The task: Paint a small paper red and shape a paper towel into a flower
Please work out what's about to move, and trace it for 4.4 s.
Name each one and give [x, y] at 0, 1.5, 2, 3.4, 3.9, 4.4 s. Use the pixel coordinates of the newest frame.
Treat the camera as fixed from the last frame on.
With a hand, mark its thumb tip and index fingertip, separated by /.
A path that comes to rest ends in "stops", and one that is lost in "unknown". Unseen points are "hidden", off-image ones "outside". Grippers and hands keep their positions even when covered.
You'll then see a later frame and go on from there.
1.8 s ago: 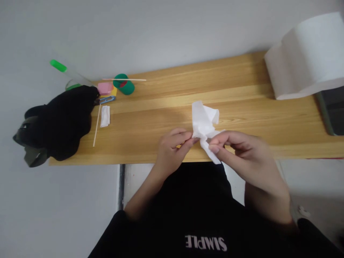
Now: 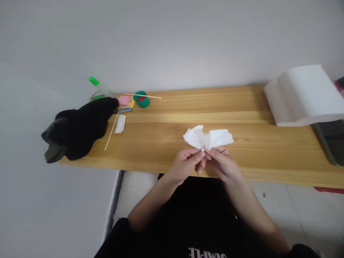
white paper towel flower: [206, 139] [209, 143] [215, 142] [215, 139] [197, 133] [207, 132]
left hand: [206, 152]/[206, 161] [197, 154]/[199, 160] [200, 151]/[198, 157] [200, 150]/[202, 150] [186, 143]/[188, 144] [99, 88]/[89, 84]
right hand: [205, 148]/[207, 162] [198, 151]/[201, 150] [203, 145]/[208, 150] [202, 142]/[204, 150] [185, 137]/[191, 141] [197, 136]/[201, 139]

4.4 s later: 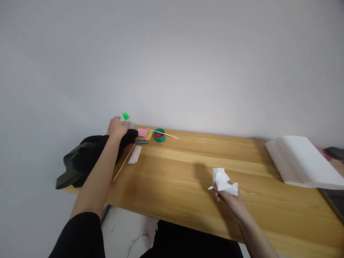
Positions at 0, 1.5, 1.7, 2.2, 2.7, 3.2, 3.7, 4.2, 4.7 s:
white paper towel flower: [223, 182] [258, 174] [254, 176] [255, 162] [257, 158] [249, 159] [246, 155] [254, 168] [240, 148]
left hand: [130, 123]/[123, 119] [245, 188]/[233, 197] [244, 188]/[234, 198] [243, 181]/[237, 183] [240, 174]/[239, 176] [233, 169]/[235, 172] [241, 166]/[237, 179] [267, 193]/[245, 201] [242, 164]/[241, 176]
right hand: [214, 185]/[217, 187] [235, 188]/[244, 190] [238, 192]/[247, 187] [241, 176]/[249, 181] [248, 167]/[258, 177] [243, 171]/[250, 172] [241, 180]/[243, 168] [264, 183]/[254, 184] [240, 160]/[248, 173]

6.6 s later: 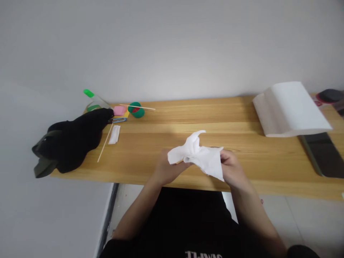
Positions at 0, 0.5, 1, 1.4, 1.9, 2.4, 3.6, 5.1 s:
white paper towel flower: [198, 154] [197, 160] [198, 164] [190, 158] [187, 158] [187, 158] stops
left hand: [193, 160]/[191, 158] [189, 155]/[192, 156] [188, 156]/[192, 156] [178, 157]/[183, 149] [189, 161]/[187, 154] [189, 169]/[185, 162] [185, 163]/[188, 162] [187, 163]/[189, 162]
right hand: [202, 164]/[202, 162] [230, 151]/[227, 152] [208, 150]/[207, 156] [198, 150]/[200, 157] [193, 152]/[190, 157] [190, 166]/[191, 162] [188, 162]/[188, 162] [189, 163]/[189, 165]

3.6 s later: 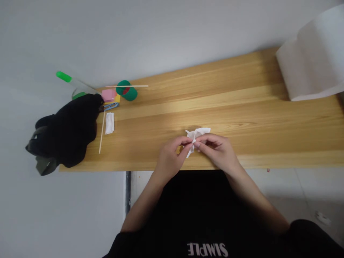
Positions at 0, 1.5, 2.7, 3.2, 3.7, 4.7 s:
right hand: [194, 144]/[194, 144] [195, 145]/[195, 146] [197, 145]/[196, 147] [198, 145]/[198, 147] stops

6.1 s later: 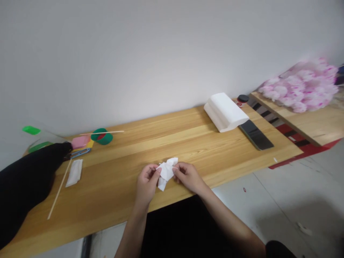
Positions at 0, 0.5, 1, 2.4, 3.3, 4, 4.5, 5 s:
left hand: [162, 168]/[159, 170] [154, 168]/[152, 169] [161, 167]/[163, 166] [163, 169]/[163, 168] [161, 172]/[161, 169] [162, 172]/[164, 171] stops
right hand: [171, 169]/[175, 176] [172, 168]/[176, 174] [171, 171]/[173, 174] [173, 173]/[177, 182] [168, 174]/[166, 174] [168, 174]/[167, 174] [171, 175]/[169, 177] [169, 176]/[168, 177]

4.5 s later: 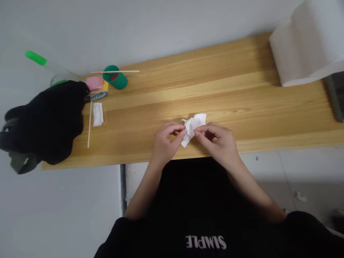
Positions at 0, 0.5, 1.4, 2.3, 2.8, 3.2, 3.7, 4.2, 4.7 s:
white paper towel flower: [192, 127] [192, 127] [192, 130] [200, 121] [194, 131] stops
left hand: [185, 131]/[187, 130] [185, 130]/[187, 130] [183, 132]/[185, 133] [192, 128]/[196, 128] [186, 124]/[187, 129] [182, 124]/[182, 127] [183, 128]/[182, 130] [176, 128]/[175, 132] [179, 130]/[179, 127]
right hand: [197, 133]/[194, 134] [195, 133]/[193, 134] [197, 133]/[196, 135] [197, 131]/[195, 134] [202, 129]/[200, 134] [204, 131]/[201, 136] [202, 128]/[201, 135] [204, 133]/[205, 141] [206, 133]/[205, 128]

